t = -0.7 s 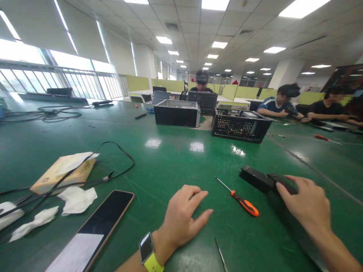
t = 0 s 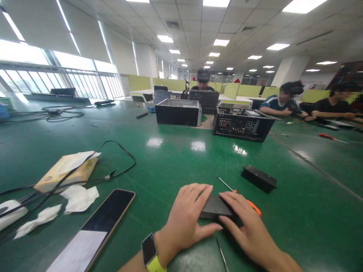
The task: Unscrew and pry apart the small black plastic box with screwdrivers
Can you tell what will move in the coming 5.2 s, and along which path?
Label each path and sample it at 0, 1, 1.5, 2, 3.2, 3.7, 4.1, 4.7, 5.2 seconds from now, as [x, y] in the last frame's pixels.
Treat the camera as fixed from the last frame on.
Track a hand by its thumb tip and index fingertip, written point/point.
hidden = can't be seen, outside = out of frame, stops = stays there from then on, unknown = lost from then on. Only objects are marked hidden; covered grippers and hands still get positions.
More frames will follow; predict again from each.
orange-handled screwdriver: [238, 194] [247, 189] [257, 190] [256, 189] [238, 185] [247, 187] [247, 193] [240, 208] [240, 208]
clear-handled tester screwdriver: [224, 261] [224, 261] [224, 261] [224, 261] [224, 261] [224, 261] [224, 261] [235, 262] [239, 253]
left hand: [222, 228]/[214, 190] [212, 213]/[208, 199] [216, 218]/[207, 200] [217, 220]/[207, 200] [215, 220]/[207, 202] [214, 216]/[207, 202] stops
right hand: [225, 216]/[221, 196] [254, 195]/[253, 192] [272, 188]/[264, 184] [269, 189]/[262, 177] [242, 175]/[245, 182] [250, 176]/[251, 180] [253, 196]/[256, 195] outside [229, 247]/[243, 259]

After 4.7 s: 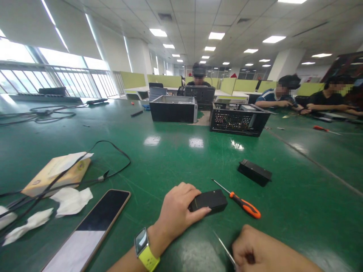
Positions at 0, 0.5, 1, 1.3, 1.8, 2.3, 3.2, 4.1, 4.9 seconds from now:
small black plastic box: [255, 173] [255, 173] [255, 173] [255, 173] [255, 173] [255, 173] [255, 173] [258, 171] [211, 199]
small black plastic box: [208, 202] [207, 203] [207, 203] [207, 203] [208, 201] [208, 203] [235, 183] [249, 179] [249, 179]
clear-handled tester screwdriver: [230, 256] [234, 247] [234, 241] [228, 239] [221, 241] [226, 249] [220, 249] stops
left hand: [209, 210]/[202, 197] [209, 210]/[202, 198] [209, 210]/[202, 199] [210, 211]/[202, 199] [210, 212]/[203, 197] [209, 211]/[203, 196] [202, 199]/[198, 183] [202, 199]/[200, 187] [204, 207]/[202, 182]
right hand: outside [224, 241]/[239, 252] [213, 223]/[229, 227] [217, 242]/[223, 228] [213, 240]/[226, 246] outside/[245, 271] [241, 190]/[244, 180] [267, 181]/[267, 172] [222, 208]/[219, 189]

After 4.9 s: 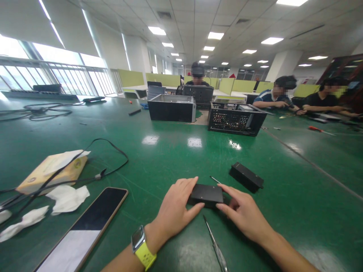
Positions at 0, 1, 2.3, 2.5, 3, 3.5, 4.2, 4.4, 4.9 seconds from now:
orange-handled screwdriver: [217, 181] [250, 187] [248, 181] [242, 173] [237, 171] [238, 172] [239, 175] [243, 181] [234, 184]
left hand: [200, 204]/[199, 180] [201, 203]/[198, 192] [203, 206]/[198, 195] stops
right hand: [218, 205]/[215, 187] [257, 186]/[254, 186] [254, 178]/[252, 178] [243, 168]/[244, 171] [238, 163]/[239, 167] [237, 163]/[239, 168] [241, 166]/[242, 167] [245, 163]/[247, 174] [236, 167]/[239, 178]

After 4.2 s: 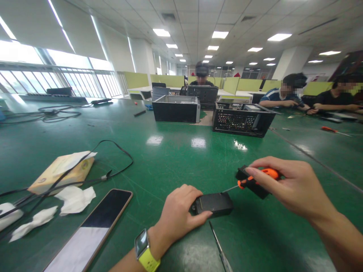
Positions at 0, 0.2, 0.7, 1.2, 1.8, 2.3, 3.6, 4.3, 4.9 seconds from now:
orange-handled screwdriver: [250, 181] [254, 188] [243, 190] [243, 190] [251, 178] [247, 195] stops
clear-handled tester screwdriver: [221, 251] [221, 251] [221, 251] [221, 251] [221, 251] [221, 251] [237, 240] [231, 237] [224, 240]
right hand: [251, 172]/[252, 172] [257, 168]/[258, 180] [246, 172]/[249, 184] [247, 178]/[245, 178] [262, 181]/[260, 179] [254, 205]/[258, 205] [229, 243]/[248, 248] [229, 241]/[247, 261] [224, 255]/[239, 260]

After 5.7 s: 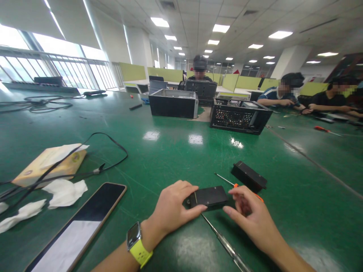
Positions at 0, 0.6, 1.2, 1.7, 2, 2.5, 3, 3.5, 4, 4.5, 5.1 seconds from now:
small black plastic box: [208, 199] [267, 171] [263, 173] stops
small black plastic box: [249, 176] [249, 176] [249, 176] [251, 172] [218, 196] [210, 196] stops
orange-handled screwdriver: [238, 187] [238, 187] [238, 187] [238, 187] [238, 187] [243, 187] [259, 186] [256, 185] [238, 170] [241, 177] [238, 182]
left hand: [203, 207]/[200, 191] [199, 196]/[196, 180] [197, 194]/[197, 183] [198, 195]/[198, 184] [202, 204]/[198, 178] [202, 201]/[200, 188] [200, 203]/[200, 190] stops
right hand: [224, 208]/[227, 197] [265, 179]/[272, 171] [270, 176]/[275, 174] [254, 180]/[258, 171] [228, 203]/[223, 186] [255, 193]/[253, 187] [276, 183]/[269, 180] [273, 183]/[267, 177] [234, 159]/[235, 153] [244, 160]/[250, 174] [241, 165]/[250, 181]

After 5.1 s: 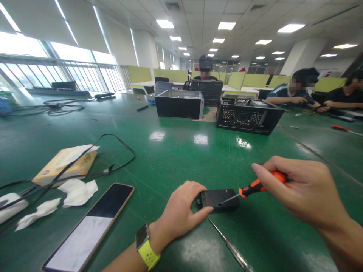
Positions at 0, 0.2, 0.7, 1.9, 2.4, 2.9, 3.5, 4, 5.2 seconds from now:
small black plastic box: [218, 201] [219, 200] [219, 201] [218, 201] [219, 201] [219, 201] [219, 201] [219, 201] [261, 179]
clear-handled tester screwdriver: [233, 247] [233, 247] [233, 247] [233, 247] [258, 244] [259, 243] [240, 241] [240, 254] [245, 255]
left hand: [210, 208]/[208, 194] [210, 209]/[208, 194] [210, 208]/[208, 195] [210, 206]/[208, 193] [210, 206]/[208, 194] [210, 206]/[208, 193] [209, 207]/[209, 194] [210, 208]/[208, 194] [207, 201]/[205, 183]
right hand: [254, 170]/[264, 186] [255, 170]/[263, 185] [251, 184]/[251, 173] [249, 267]/[262, 269] [261, 249]/[275, 263] [256, 244]/[275, 267] [231, 233]/[246, 258] outside [263, 186]/[269, 178]

